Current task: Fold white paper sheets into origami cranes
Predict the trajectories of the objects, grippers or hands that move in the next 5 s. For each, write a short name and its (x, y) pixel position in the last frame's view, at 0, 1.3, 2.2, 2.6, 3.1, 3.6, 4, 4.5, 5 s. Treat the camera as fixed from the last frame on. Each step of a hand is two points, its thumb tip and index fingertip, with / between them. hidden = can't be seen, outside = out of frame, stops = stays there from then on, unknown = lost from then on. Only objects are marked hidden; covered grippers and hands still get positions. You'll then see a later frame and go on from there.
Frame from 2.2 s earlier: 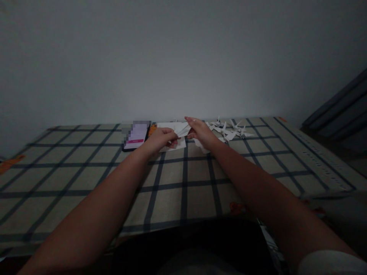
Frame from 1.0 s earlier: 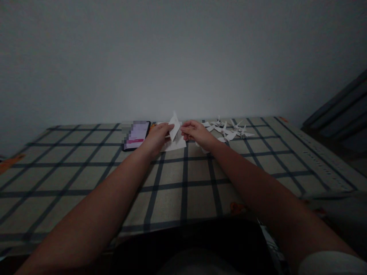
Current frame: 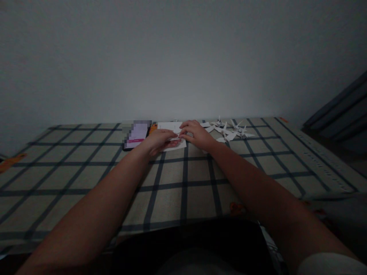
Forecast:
partly folded white origami paper: (177, 137) (180, 132) (180, 135) (180, 135) (179, 133) (178, 131) stops
left hand: (179, 135)/(179, 135) (175, 128)/(173, 132) (182, 131)/(180, 131) (182, 131)/(181, 130) (180, 130)/(177, 125) (176, 128)/(175, 126) (177, 127)/(178, 126) (182, 130)/(180, 128) (181, 130)/(179, 124)
right hand: (180, 137)/(180, 138) (180, 136)/(181, 130) (179, 138)/(182, 135) (179, 137)/(180, 135) (179, 133)/(180, 135) (182, 133)/(180, 133) (181, 134)/(180, 133) (181, 132)/(182, 134) (182, 129)/(183, 131)

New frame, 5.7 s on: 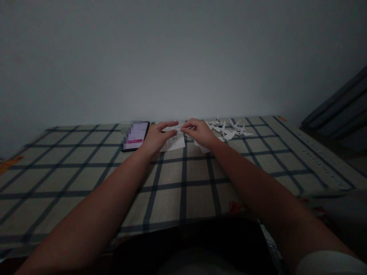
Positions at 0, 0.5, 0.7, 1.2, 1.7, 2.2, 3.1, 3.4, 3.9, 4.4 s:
partly folded white origami paper: (179, 129) (179, 129) (179, 128) (178, 129) (178, 133) stops
left hand: (179, 131)/(177, 124) (177, 130)/(175, 122) (177, 129)/(176, 122) (180, 134)/(176, 121) (182, 135)/(179, 136) (182, 136)/(180, 138) (181, 138)/(179, 139) (179, 136)/(177, 137) stops

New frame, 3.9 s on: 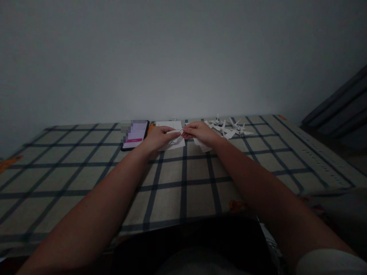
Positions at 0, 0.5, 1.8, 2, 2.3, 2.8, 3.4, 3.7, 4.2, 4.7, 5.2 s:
partly folded white origami paper: (178, 135) (178, 135) (179, 135) (176, 130) (178, 129) (175, 127) (176, 126) (177, 126) (179, 129) (179, 125) (177, 129)
left hand: (182, 134)/(179, 136) (182, 133)/(179, 135) (183, 135)/(181, 138) (181, 129)/(178, 132) (182, 130)/(179, 133) (180, 126)/(179, 129) (177, 129)/(179, 127) (180, 126)/(179, 129) (183, 133)/(179, 138) (179, 127)/(176, 130) (176, 128)/(174, 129)
right hand: (183, 130)/(182, 133) (181, 130)/(182, 130) (183, 126)/(186, 131) (180, 129)/(183, 133) (180, 133)/(182, 137) (179, 130)/(182, 133) (179, 133)/(181, 133) (179, 130)/(179, 131) (183, 127)/(184, 125) (184, 132)/(177, 129) (180, 133)/(178, 131)

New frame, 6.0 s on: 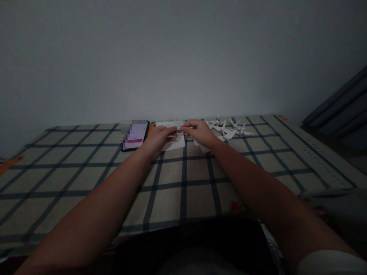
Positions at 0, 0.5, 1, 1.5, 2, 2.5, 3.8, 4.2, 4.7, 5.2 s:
right hand: (182, 129)/(181, 131) (181, 127)/(182, 128) (182, 129)/(184, 129) (182, 127)/(184, 123) (183, 127)/(185, 122) (183, 128)/(182, 121) (180, 130)/(184, 131) (181, 131)/(179, 124) (181, 133)/(179, 132) (180, 133)/(180, 133)

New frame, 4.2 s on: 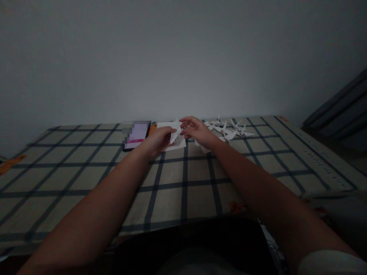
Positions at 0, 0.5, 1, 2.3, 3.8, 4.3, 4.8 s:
partly folded white origami paper: (176, 131) (178, 130) (179, 131) (181, 128) (183, 126) stops
left hand: (177, 131)/(178, 131) (178, 131)/(179, 131) (180, 133)/(179, 136) (184, 133)/(181, 137) (183, 132)/(183, 136) (185, 134)/(183, 137) (181, 131)/(180, 133)
right hand: (182, 132)/(180, 124) (182, 133)/(179, 133) (181, 133)/(181, 134) stops

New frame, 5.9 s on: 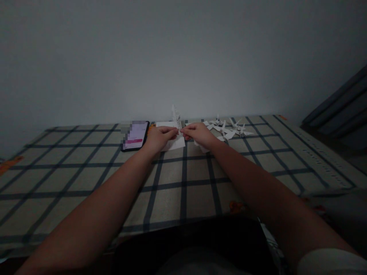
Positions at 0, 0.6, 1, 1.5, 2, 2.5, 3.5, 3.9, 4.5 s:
partly folded white origami paper: (177, 122) (176, 123) (178, 126) (179, 129) (180, 129) (179, 127) (178, 132) (179, 131) (179, 127)
right hand: (180, 130)/(182, 135) (182, 135)/(183, 137) (180, 129)/(182, 132) (179, 128)/(183, 131) (180, 127)/(183, 129) (180, 127)/(180, 129) (181, 130)/(178, 128) (180, 130)/(179, 127) (180, 127)/(181, 129)

